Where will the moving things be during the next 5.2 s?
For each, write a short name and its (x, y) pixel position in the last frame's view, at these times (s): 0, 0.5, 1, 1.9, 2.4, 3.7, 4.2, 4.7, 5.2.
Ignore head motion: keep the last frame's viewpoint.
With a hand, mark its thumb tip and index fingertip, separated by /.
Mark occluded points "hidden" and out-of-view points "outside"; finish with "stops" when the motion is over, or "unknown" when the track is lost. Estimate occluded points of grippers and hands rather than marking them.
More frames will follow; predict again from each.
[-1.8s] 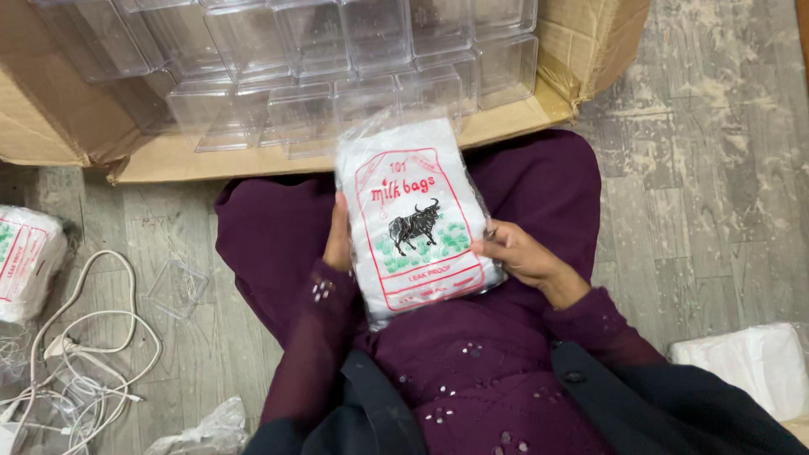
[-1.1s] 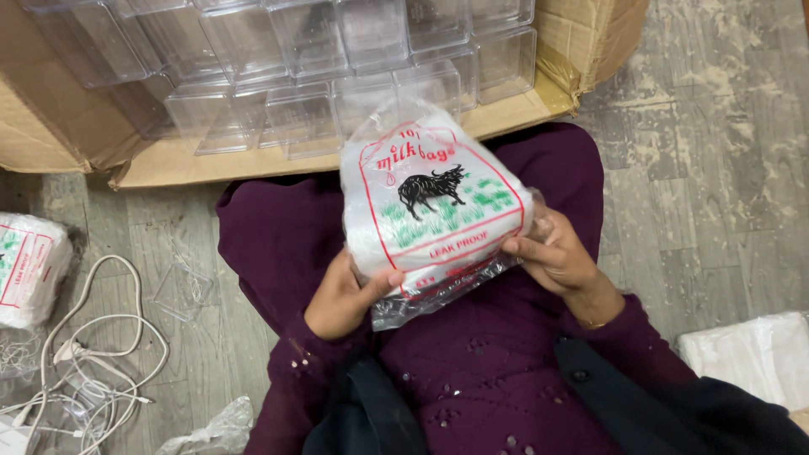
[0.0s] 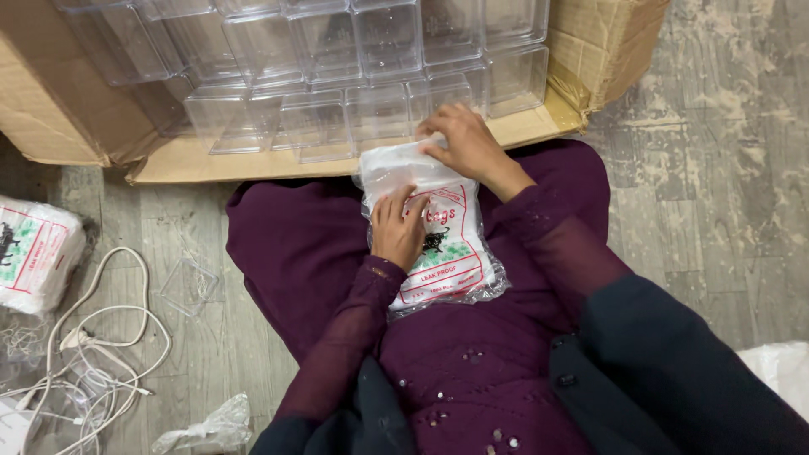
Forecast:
thin clear plastic bag: (407, 162) (414, 142) (407, 134) (443, 197) (436, 185) (473, 196) (672, 165) (686, 21) (686, 21)
clear plastic box: (440, 101) (440, 101) (440, 101) (440, 101) (440, 101) (467, 221) (679, 167) (686, 19) (686, 19)
left hand: (418, 220)/(426, 194) (417, 220)/(423, 194) (407, 179)/(417, 174) (415, 140)/(422, 133) (383, 124)/(385, 143) (451, 126)/(445, 135) (399, 160)/(391, 150) (396, 171)/(397, 166) (350, 198)/(335, 185)
right hand: (426, 148)/(424, 133) (434, 116)/(434, 112) (431, 116)/(434, 110) (451, 151)/(449, 153) (483, 132)/(471, 149) (503, 164)/(478, 171) (716, 174)/(702, 168) (673, 109)/(687, 100) (450, 192)/(465, 168)

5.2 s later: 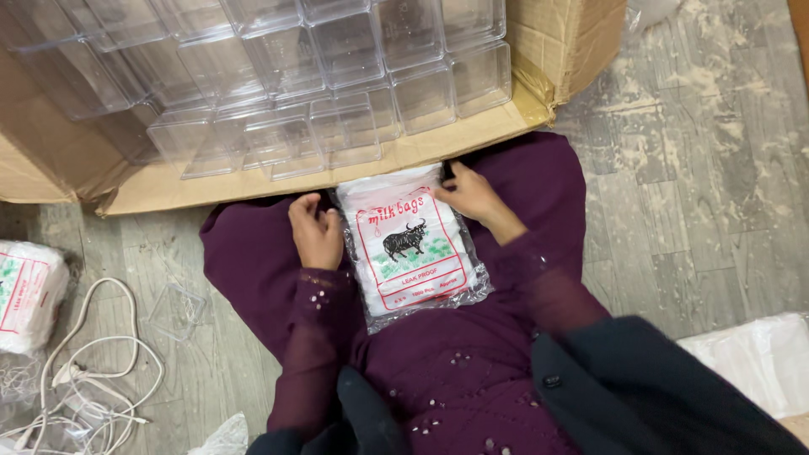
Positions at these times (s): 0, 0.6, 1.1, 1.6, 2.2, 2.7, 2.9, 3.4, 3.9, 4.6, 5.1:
printed pack of milk bags: (408, 240) (422, 221) (399, 226) (403, 231) (402, 234) (401, 239) (404, 238) (403, 236) (399, 237) (398, 244) (398, 244)
thin clear plastic bag: hidden hidden hidden hidden (378, 142) (381, 175) (388, 173) (391, 176) (388, 172) (396, 167) (377, 153)
left hand: (334, 208)/(317, 197) (362, 188)/(357, 174) (374, 222)/(370, 194) (376, 227)/(367, 188) (318, 193)/(311, 188) (365, 189)/(363, 175) (379, 183)/(373, 164) (374, 187)/(367, 165) (377, 179)/(357, 151) (367, 143)/(361, 140) (333, 149)/(331, 153)
right hand: (434, 193)/(448, 167) (462, 166)/(447, 154) (425, 182)/(447, 147) (393, 160)/(391, 142) (401, 109)/(395, 104) (409, 176)/(403, 173) (407, 198)/(404, 188) (411, 213)/(406, 199) (401, 160)/(401, 141) (409, 133)/(401, 132) (422, 110)/(416, 126)

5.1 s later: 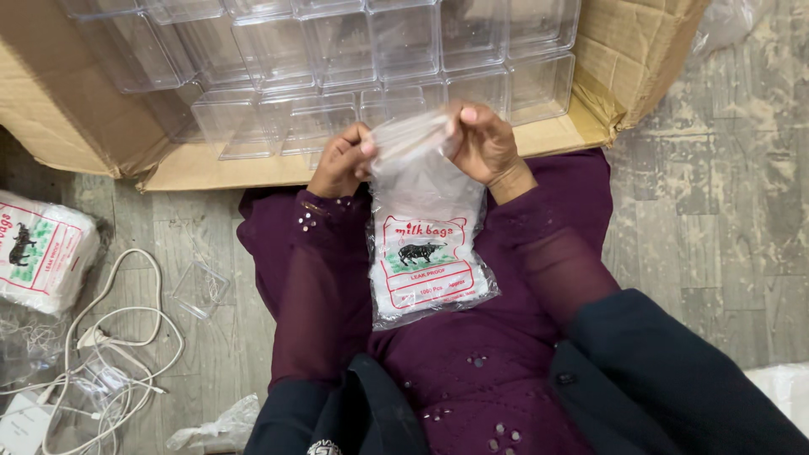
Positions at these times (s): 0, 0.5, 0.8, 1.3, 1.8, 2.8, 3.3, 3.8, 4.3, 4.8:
thin clear plastic bag: (415, 152) (406, 144) (483, 150) (488, 175) (546, 232) hidden hidden hidden hidden hidden
thin clear plastic bag: hidden hidden hidden hidden hidden (424, 171) (404, 188) (351, 145) (424, 153) (386, 217)
clear plastic box: (393, 106) (436, 139) (458, 156) (490, 182) (550, 238) hidden hidden hidden hidden hidden
clear plastic box: (325, 126) (325, 126) (325, 126) (325, 126) (325, 126) (325, 126) (325, 126) (382, 133) (420, 137) (387, 235)
left hand: (369, 141)/(367, 145) (366, 120)/(366, 97) (443, 124)/(441, 99) (451, 144)/(445, 147) (498, 134)/(491, 129) (412, 137)/(412, 125) (349, 153)/(354, 167) (298, 122)/(294, 113) (377, 142)/(389, 141) (387, 91)/(374, 104)
right hand: (467, 113)/(459, 128) (445, 112)/(426, 87) (547, 133)/(533, 108) (526, 151)/(525, 149) (598, 191)/(558, 180) (437, 147)/(438, 120) (439, 153)/(438, 175) (383, 115)/(366, 97) (453, 130)/(446, 134) (428, 171)/(389, 167)

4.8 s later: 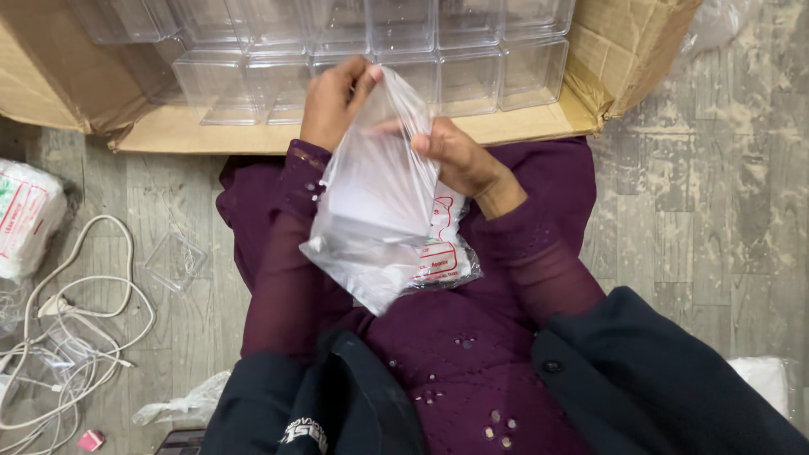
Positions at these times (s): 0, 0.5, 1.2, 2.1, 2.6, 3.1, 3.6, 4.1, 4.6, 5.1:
thin clear plastic bag: (373, 196) (618, 136) hidden hidden hidden hidden hidden hidden hidden hidden
clear plastic box: (373, 212) (623, 134) hidden hidden hidden hidden hidden hidden hidden hidden
clear plastic box: (212, 86) (212, 86) (212, 86) (212, 86) (212, 86) (212, 86) (223, 101) (300, 100) (353, 96) (368, 83)
clear plastic box: (533, 73) (533, 73) (533, 73) (533, 73) (533, 73) (533, 73) (533, 73) (538, 85) (420, 97) (436, 82)
left hand: (380, 67)/(366, 79) (213, 97)/(168, 63) (281, 132)/(266, 104) (287, 127)/(284, 120) (284, 127)/(283, 120) (256, 116)/(237, 83) (228, 105)/(176, 68) (314, 121)/(260, 78) (352, 125)/(319, 77) (188, 71)/(151, 53)
right hand: (419, 147)/(378, 143) (672, 129)/(654, 104) (692, 92)/(697, 85) (464, 81)/(461, 71) (533, 96)/(531, 86) (521, 106)/(516, 100) (509, 116)/(506, 106) (541, 84)/(583, 50) (434, 110)/(453, 69) (496, 93)/(510, 69)

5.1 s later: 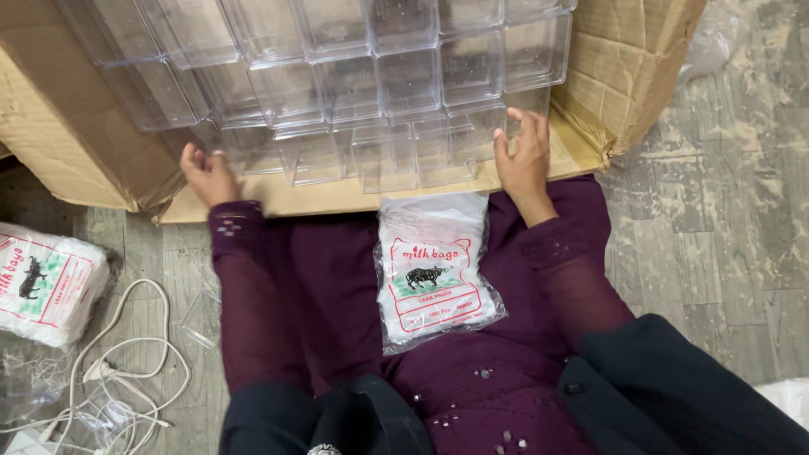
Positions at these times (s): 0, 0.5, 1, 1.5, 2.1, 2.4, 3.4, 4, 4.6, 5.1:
clear plastic box: (126, 32) (129, 54) (248, 153) (350, 160) (371, 158) stops
clear plastic box: hidden hidden hidden hidden (127, 57) (121, 73) (312, 166) stops
clear plastic box: hidden hidden hidden hidden hidden hidden (172, 88) (210, 156) (263, 167) (263, 167)
left hand: (215, 139)/(182, 127) (117, 48)/(139, 69) (259, 174)/(217, 139) (320, 160)/(312, 143) (114, 74)/(137, 93) (121, 94)/(133, 100) (143, 96)/(159, 114) (204, 173)/(175, 145) (222, 134)/(173, 129) (214, 146)/(163, 140)
right hand: (500, 133)/(511, 111) (509, 137)/(520, 113) (506, 136)/(509, 119) (530, 119)/(532, 107) (553, 121)/(547, 106) (555, 118)/(551, 103) (579, 110)/(590, 99) (578, 111)/(587, 97) (581, 111)/(589, 100) (577, 115)/(587, 104)

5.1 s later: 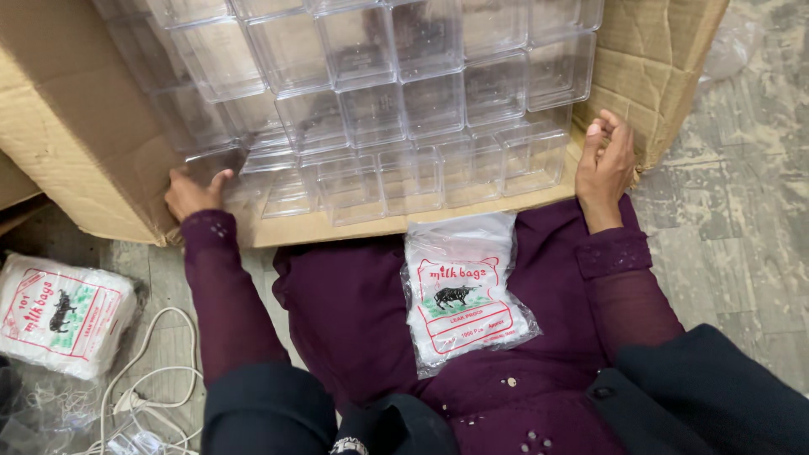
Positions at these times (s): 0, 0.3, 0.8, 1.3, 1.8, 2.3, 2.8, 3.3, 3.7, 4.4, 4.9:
printed pack of milk bags: (464, 291) (464, 291) (464, 291) (464, 291) (464, 291) (464, 291) (464, 291) (464, 291) (464, 291) (459, 272) (459, 298)
clear plastic box: (212, 172) (206, 178) (275, 201) stops
clear plastic box: (559, 71) (559, 71) (603, 89) (567, 131) (559, 132) stops
clear plastic box: hidden hidden hidden (549, 61) (549, 61) (590, 61) (485, 177) (457, 172) (457, 170) (452, 166) (452, 166)
clear plastic box: hidden hidden hidden (308, 115) (308, 115) (308, 115) (309, 121) (392, 187) (392, 182) (385, 177) (385, 177)
left hand: (232, 170)/(183, 167) (210, 188)/(181, 190) (254, 219)/(235, 212) (263, 197)/(223, 177) (270, 205)/(231, 179) (259, 138)/(236, 119) (303, 111)/(251, 86) (392, 193)/(352, 160) (387, 179)/(355, 152) (422, 233)/(399, 226) (393, 264)/(371, 247)
right hand: (593, 126)/(603, 114) (580, 90)/(604, 68) (592, 100)/(633, 56) (562, 147)/(578, 109) (550, 140)/(573, 99) (585, 78)/(633, 22) (491, 196)/(502, 150) (476, 192)/(488, 139) (476, 187)/(494, 132) (489, 227)/(507, 193) (511, 259)/(514, 236)

